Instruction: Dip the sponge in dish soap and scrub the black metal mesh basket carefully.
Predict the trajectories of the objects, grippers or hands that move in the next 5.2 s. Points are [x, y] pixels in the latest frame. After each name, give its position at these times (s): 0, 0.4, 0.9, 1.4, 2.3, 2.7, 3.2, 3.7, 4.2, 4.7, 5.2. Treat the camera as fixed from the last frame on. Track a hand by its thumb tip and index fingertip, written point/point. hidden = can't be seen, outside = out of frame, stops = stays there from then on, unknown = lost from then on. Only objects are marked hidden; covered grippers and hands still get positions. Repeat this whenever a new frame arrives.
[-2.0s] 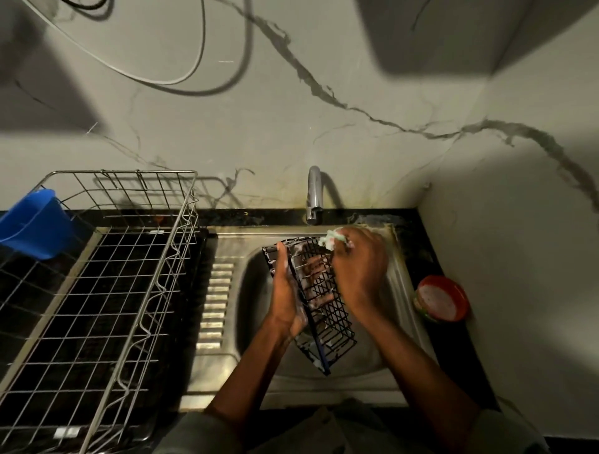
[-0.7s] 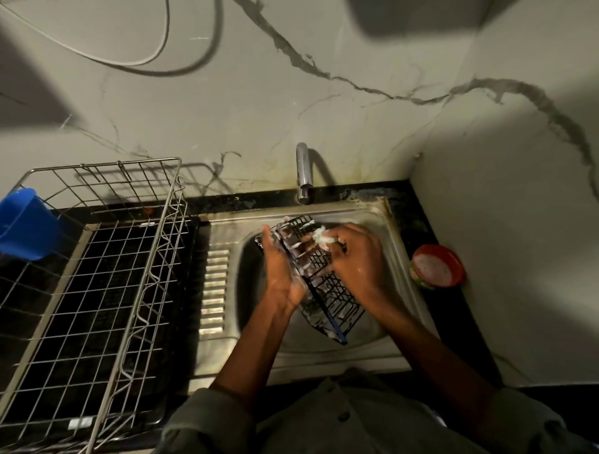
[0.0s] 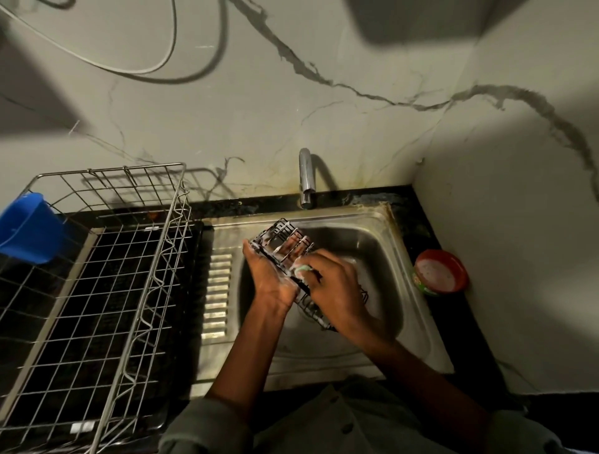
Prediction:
black wire mesh basket: [304, 273] [309, 274] [313, 270] [307, 257] [301, 273] [310, 279] [315, 275] [302, 267] [299, 273] [303, 268] [291, 267]
soapy green sponge: [300, 271] [300, 262] [289, 251] [316, 272] [322, 277] [332, 267] [339, 247] [296, 271] [325, 266] [312, 238] [321, 258]
left hand: [252, 238]/[287, 230] [259, 233]/[298, 228] [260, 226]/[295, 221] [258, 225]/[291, 216] [256, 237]/[280, 229] [254, 228]/[297, 230] [274, 248]/[318, 246] [291, 251]/[314, 253] [278, 241]/[309, 244] [277, 239]/[312, 238] [265, 241]/[297, 237]
right hand: [307, 271]/[298, 263] [305, 263]/[294, 251] [293, 248]/[284, 244] [314, 271]/[307, 265] [329, 277]/[323, 271] [335, 261]/[327, 262] [344, 248]/[344, 241] [307, 275]/[290, 268] [327, 274]/[317, 260] [317, 238]/[310, 226] [324, 266]/[315, 253]

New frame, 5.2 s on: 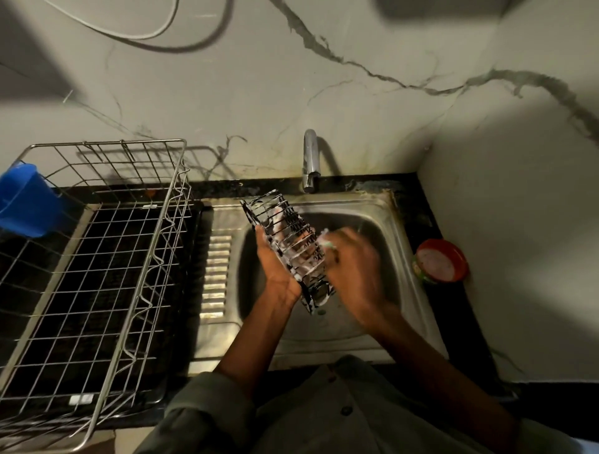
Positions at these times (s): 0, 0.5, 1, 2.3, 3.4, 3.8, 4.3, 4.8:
black wire mesh basket: [293, 251] [293, 250] [278, 253] [306, 263] [323, 256] [309, 261] [311, 258] [320, 260]
soapy green sponge: [325, 242] [289, 236] [282, 278] [334, 246] [360, 243] [326, 259] [338, 261] [364, 263]
left hand: [267, 223]/[300, 221] [276, 228]/[303, 229] [256, 242]/[281, 236] [301, 264]/[302, 246] [300, 220]/[314, 238] [280, 228]/[287, 238] [261, 235]/[272, 247] [268, 237]/[278, 249]
right hand: [327, 251]/[318, 237] [292, 233]/[283, 227] [289, 277]/[280, 275] [338, 243]/[329, 238] [360, 244]/[355, 235] [329, 259]/[326, 246] [344, 266]/[338, 253] [372, 274]/[365, 260]

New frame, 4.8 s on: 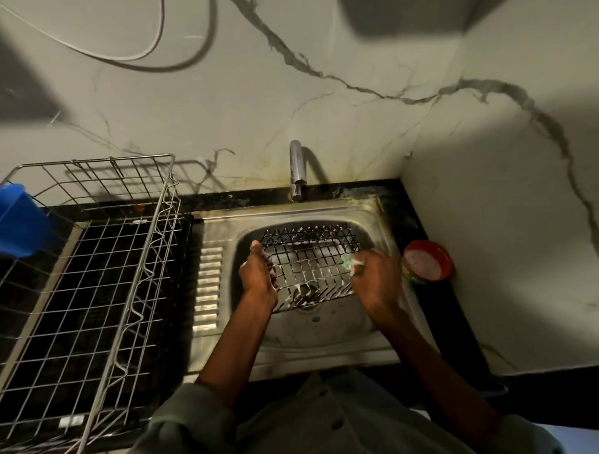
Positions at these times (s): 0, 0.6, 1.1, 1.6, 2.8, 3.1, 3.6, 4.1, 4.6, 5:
soapy green sponge: [353, 266] [363, 256] [321, 247] [347, 254] [315, 245] [293, 255] [278, 245] [370, 240] [294, 243] [339, 237]
left hand: [258, 245]/[268, 256] [255, 247]/[265, 259] [256, 239]/[275, 250] [244, 250]/[262, 258] [257, 251]/[275, 259] [260, 250]/[276, 259] [264, 245]/[284, 253] [259, 246]/[273, 257] [276, 242]/[291, 262] [297, 239]/[301, 251]
right hand: [361, 276]/[353, 263] [367, 264]/[361, 257] [326, 254]/[319, 243] [356, 262]/[351, 254] [318, 250]/[314, 242] [303, 257]/[295, 252] [288, 249]/[278, 244] [372, 244]/[365, 242] [306, 244]/[298, 237] [345, 239]/[342, 237]

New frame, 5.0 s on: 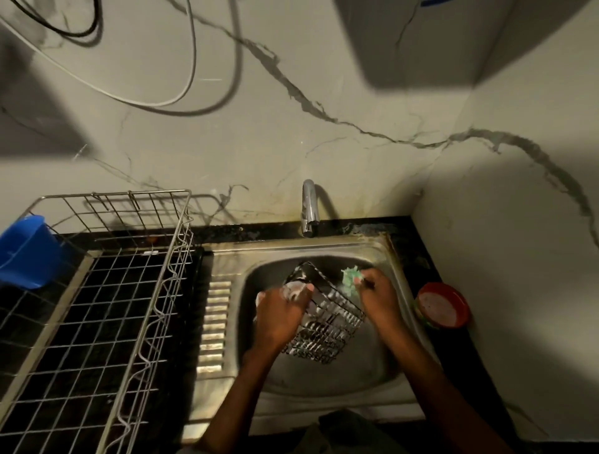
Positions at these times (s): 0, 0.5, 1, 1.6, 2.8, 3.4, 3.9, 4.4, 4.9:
black wire mesh basket: [318, 315] [314, 302] [320, 316] [309, 322] [330, 305] [330, 313] [320, 315] stops
soapy green sponge: [351, 278] [329, 281] [295, 323] [328, 301] hidden [286, 342] [292, 351] [319, 353] [316, 321]
left hand: [309, 281]/[312, 292] [300, 298]/[300, 302] [277, 311]/[290, 317] [244, 308]/[267, 310] [263, 289]/[262, 281] [273, 281]/[267, 270] [271, 279]/[263, 265] [275, 284]/[274, 280] [279, 282]/[280, 276]
right hand: [357, 280]/[354, 279] [331, 281]/[328, 280] [304, 322]/[297, 318] [326, 306]/[326, 293] [284, 352]/[279, 352] [284, 347]/[279, 347] [296, 353]/[288, 348] [325, 352]/[313, 348] [319, 325]/[311, 319]

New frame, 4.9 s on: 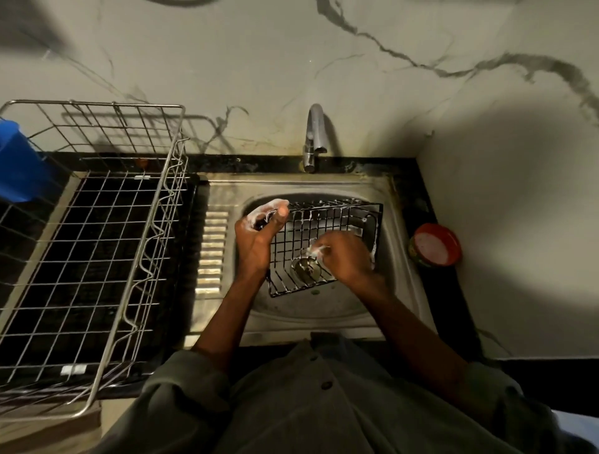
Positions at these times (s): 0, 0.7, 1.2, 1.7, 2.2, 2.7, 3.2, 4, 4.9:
soapy green sponge: [315, 252] [339, 269] [345, 250] [347, 250] [349, 245] [338, 239] [345, 231] [344, 227] [339, 224]
left hand: [283, 209]/[283, 204] [289, 205]/[290, 201] [292, 199]/[290, 192] [296, 195]/[292, 191] [307, 189]/[302, 189] [302, 182]/[295, 186] [300, 180]/[296, 195] [298, 177]/[291, 204] [296, 196]/[297, 204]
right hand: [319, 256]/[311, 250] [343, 265]/[339, 261] [350, 253]/[342, 245] [353, 255]/[345, 249] [353, 245]/[350, 246] [348, 233]/[346, 231] [351, 230]/[350, 229] [351, 225]/[347, 222] [347, 226]/[344, 231]

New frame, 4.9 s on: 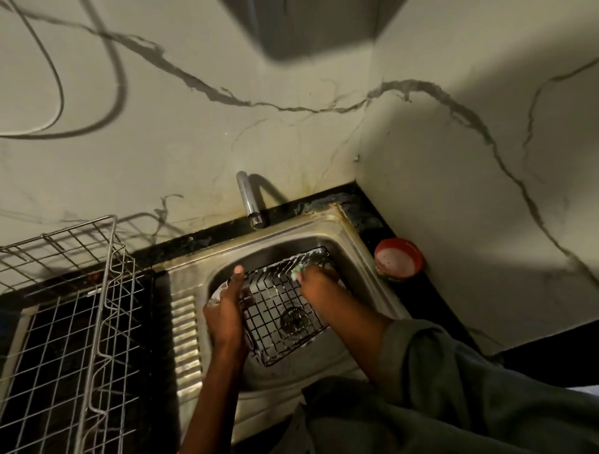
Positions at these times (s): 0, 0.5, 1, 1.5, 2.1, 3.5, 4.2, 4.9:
black wire mesh basket: [285, 305] [279, 304] [285, 296] [287, 297] [296, 287] [311, 288] [306, 283] [313, 292]
soapy green sponge: [299, 271] [295, 269] [291, 267] [283, 256] [280, 271] [276, 294] [253, 295] [241, 319]
left hand: [240, 269]/[245, 273] [229, 272]/[236, 279] [226, 270]/[233, 273] [225, 280]/[234, 284] [225, 277]/[241, 278] [233, 284]/[247, 277] [221, 286]/[260, 283] [225, 291]/[237, 278]

